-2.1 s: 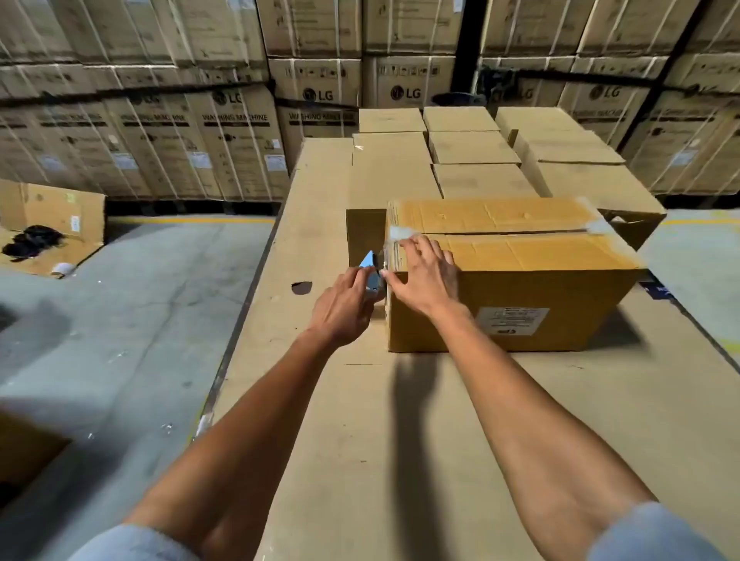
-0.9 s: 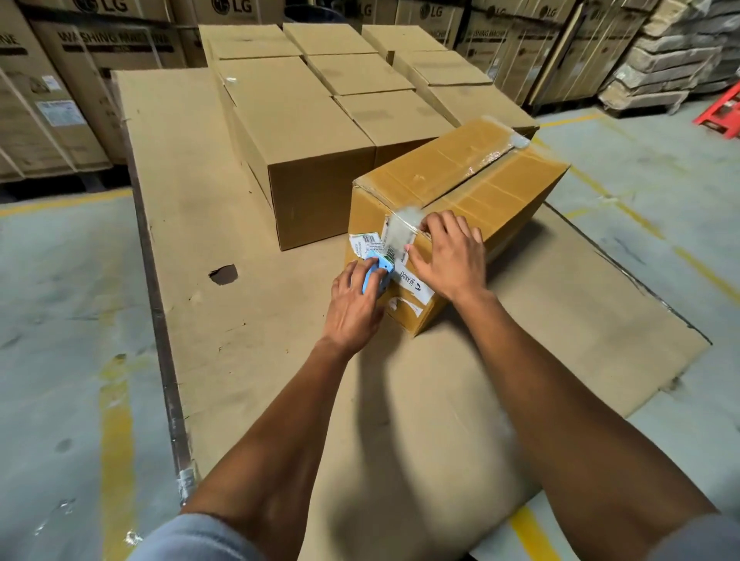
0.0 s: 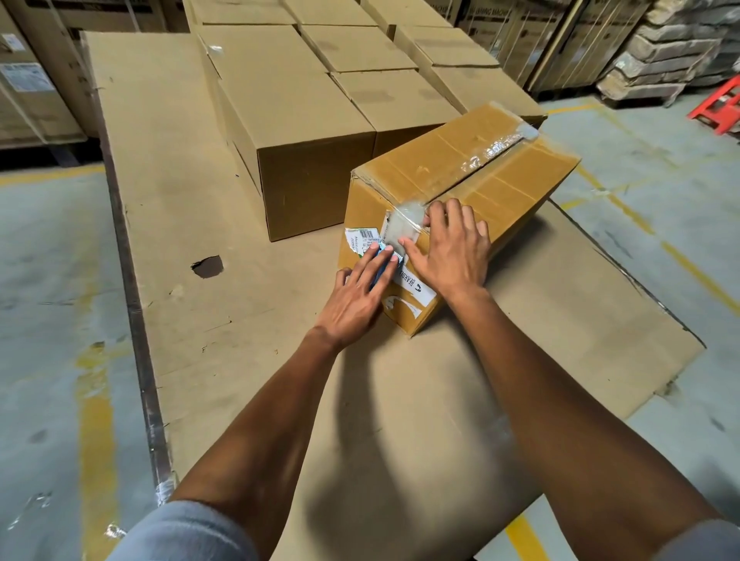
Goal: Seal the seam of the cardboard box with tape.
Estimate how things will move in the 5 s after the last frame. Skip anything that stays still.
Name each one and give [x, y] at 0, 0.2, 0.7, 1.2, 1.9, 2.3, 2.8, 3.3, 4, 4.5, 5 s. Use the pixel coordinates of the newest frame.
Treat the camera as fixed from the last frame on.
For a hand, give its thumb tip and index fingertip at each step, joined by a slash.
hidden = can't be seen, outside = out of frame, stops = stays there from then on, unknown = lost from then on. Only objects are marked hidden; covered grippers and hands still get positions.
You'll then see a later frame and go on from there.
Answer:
blue tape cutter with tape roll: [384, 264] [379, 265] [370, 266] [362, 266] [353, 272] [357, 271] [351, 270] [358, 272] [373, 310] [423, 379] [468, 467]
left hand: [372, 301]/[389, 255] [373, 300]/[386, 255] [359, 295]/[388, 255] [359, 299]/[387, 253] [362, 293]/[388, 251] [361, 292]/[387, 252] [360, 296]/[387, 251] [377, 293]/[386, 251] [368, 312]/[381, 259] [365, 303]/[374, 238] [369, 288]/[358, 240]
right hand: [407, 236]/[437, 217] [405, 244]/[431, 207] [402, 263]/[422, 208] [401, 259]/[423, 208] [399, 251]/[412, 193] [394, 256]/[408, 191] [392, 257]/[408, 196] [392, 258]/[409, 198] [392, 247]/[410, 195] [410, 232]/[402, 211] [369, 271]/[379, 224]

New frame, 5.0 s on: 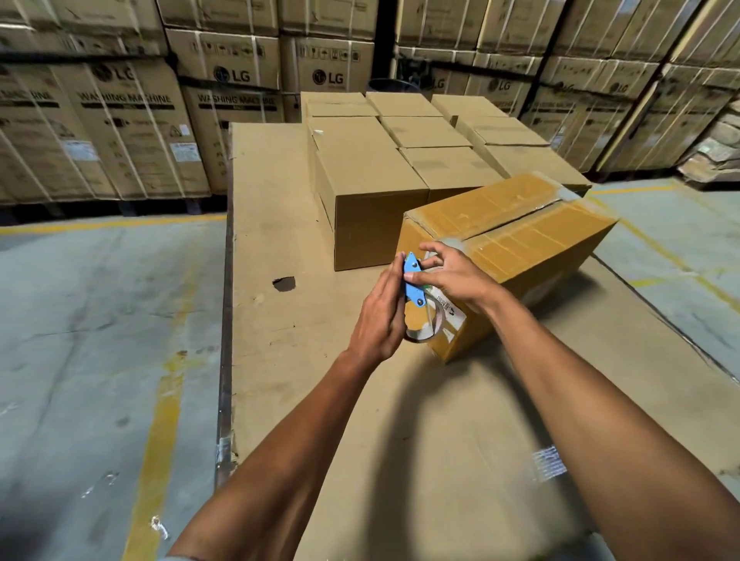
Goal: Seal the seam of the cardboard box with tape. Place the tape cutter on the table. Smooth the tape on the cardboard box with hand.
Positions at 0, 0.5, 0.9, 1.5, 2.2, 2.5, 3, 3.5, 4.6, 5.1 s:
blue tape cutter with tape roll: [417, 298] [410, 306] [389, 309] [356, 310] [359, 310] [368, 310] stops
left hand: [403, 289]/[399, 253] [423, 332]/[391, 274] [380, 345]/[374, 307] [348, 361]/[349, 331] [317, 348]/[336, 311] [344, 325]/[342, 298] [424, 273]/[418, 246] [465, 283]/[461, 261] [465, 279]/[462, 251] [461, 272]/[464, 247]
right hand: [405, 279]/[419, 249] [392, 265]/[406, 273] [377, 298]/[388, 314] [357, 324]/[368, 348] [379, 353]/[372, 338] [385, 317]/[379, 304] [445, 268]/[459, 242] [478, 283]/[495, 267] [469, 275]/[499, 271] [471, 279]/[492, 257]

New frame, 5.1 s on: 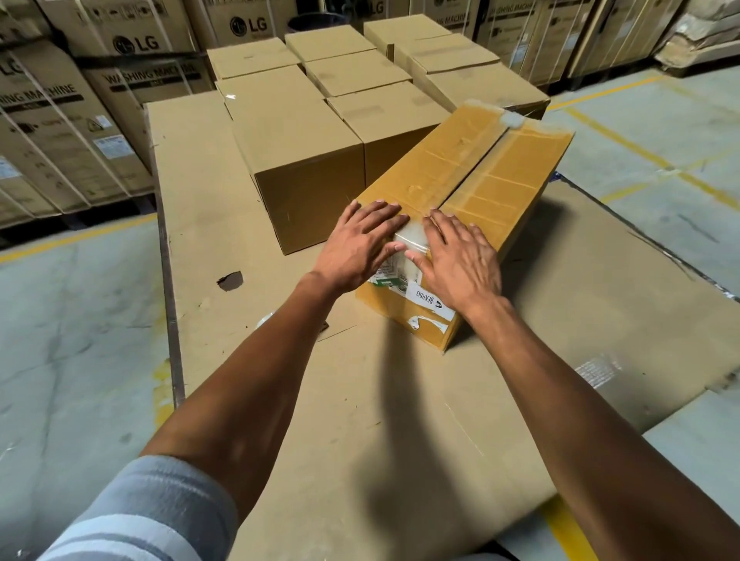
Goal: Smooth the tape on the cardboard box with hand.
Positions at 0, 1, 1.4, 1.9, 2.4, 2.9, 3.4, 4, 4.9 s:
left hand: [399, 241]/[400, 210] [400, 254]/[401, 214] [402, 242]/[402, 214] [405, 242]/[402, 214] [408, 252]/[402, 211] [393, 264]/[398, 212] [389, 244]/[400, 211] [403, 250]/[399, 215] [403, 260]/[398, 215]
right hand: [410, 248]/[433, 216] [413, 276]/[432, 214] [410, 254]/[433, 216] [414, 244]/[431, 216] [412, 248]/[430, 215] [408, 272]/[429, 216] [410, 261]/[430, 216] [410, 255]/[430, 219] [418, 259]/[426, 222]

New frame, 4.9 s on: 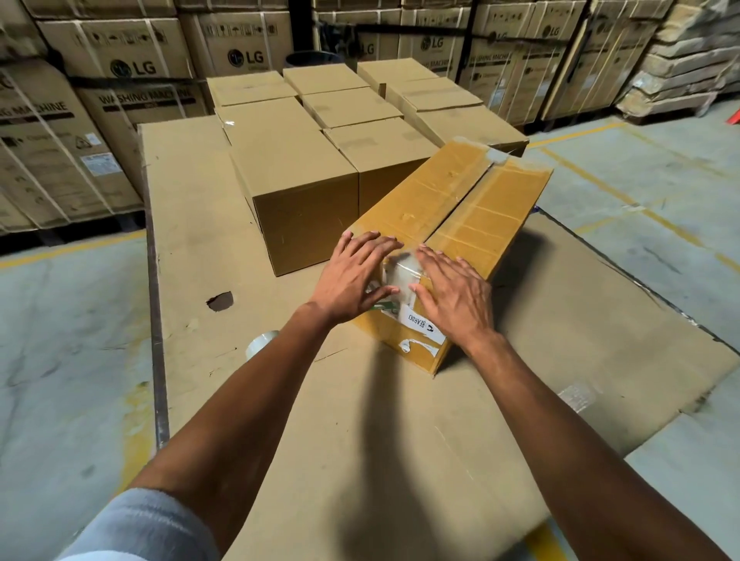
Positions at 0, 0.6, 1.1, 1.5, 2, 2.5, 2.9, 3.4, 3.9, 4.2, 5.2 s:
left hand: [398, 284]/[393, 241] [406, 280]/[408, 240] [410, 285]/[407, 252] [394, 289]/[403, 254] [409, 284]/[411, 240] [405, 286]/[406, 250] [391, 292]/[397, 254] [408, 287]/[406, 243] [403, 290]/[405, 252] [407, 288]/[406, 239] [457, 304]/[439, 248]
right hand: [412, 284]/[421, 249] [414, 281]/[424, 245] [419, 287]/[420, 258] [425, 283]/[424, 261] [410, 284]/[420, 243] [412, 285]/[420, 246] [419, 299]/[420, 259] [408, 287]/[422, 242] [411, 295]/[420, 248] [409, 286]/[419, 239] [452, 257]/[464, 232]

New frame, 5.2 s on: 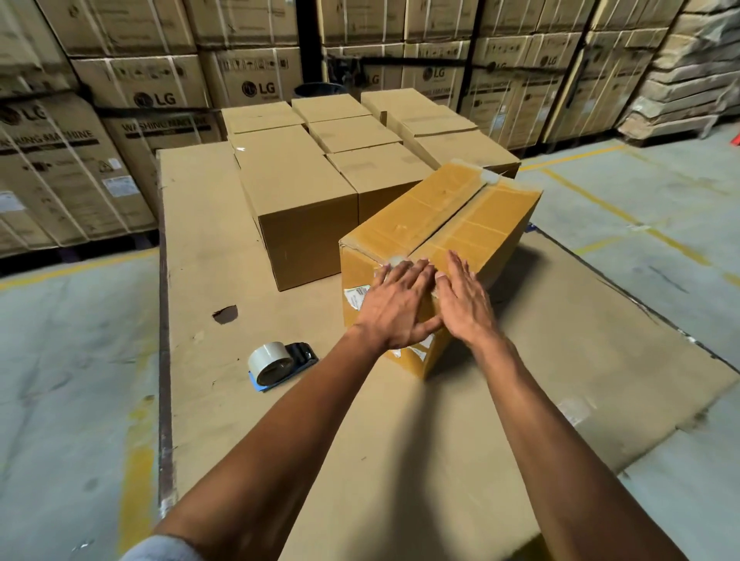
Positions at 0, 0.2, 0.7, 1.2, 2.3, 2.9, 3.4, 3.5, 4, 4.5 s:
yellow-brown cardboard box with white labels: [437, 254] [428, 257] [412, 260] [398, 248] [414, 244] stops
left hand: [445, 315]/[429, 263] [430, 308]/[419, 268] [393, 293]/[377, 249] [375, 273]/[386, 230] [258, 369]/[242, 353] [267, 354]/[256, 350] [286, 352]/[271, 339] [285, 353]/[271, 340] [278, 350]/[273, 342] [280, 345]/[251, 346]
right hand: [440, 271]/[452, 247] [428, 273]/[429, 243] [447, 260]/[451, 224] [440, 243]/[440, 213] [309, 346]/[312, 348] [306, 353]/[313, 356] [314, 347]/[314, 352] [317, 346]/[314, 351] [319, 350]/[316, 353] [320, 356]/[316, 356]

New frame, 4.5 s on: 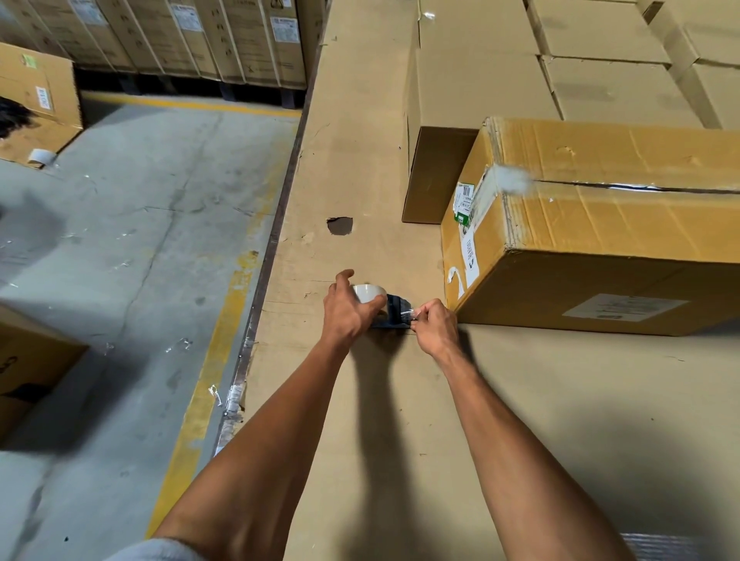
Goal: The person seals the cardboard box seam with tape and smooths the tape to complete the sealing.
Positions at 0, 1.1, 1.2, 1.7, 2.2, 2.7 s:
left hand: [384, 297]/[353, 277] [383, 290]/[356, 278] [381, 289]/[354, 276] [384, 291]/[352, 279] [367, 287]/[353, 273] [357, 280]/[352, 266]
right hand: [418, 320]/[414, 318] [403, 306]/[408, 317] [403, 306]/[410, 319] [414, 309]/[419, 316] [417, 309]/[421, 312] [420, 305]/[409, 315]

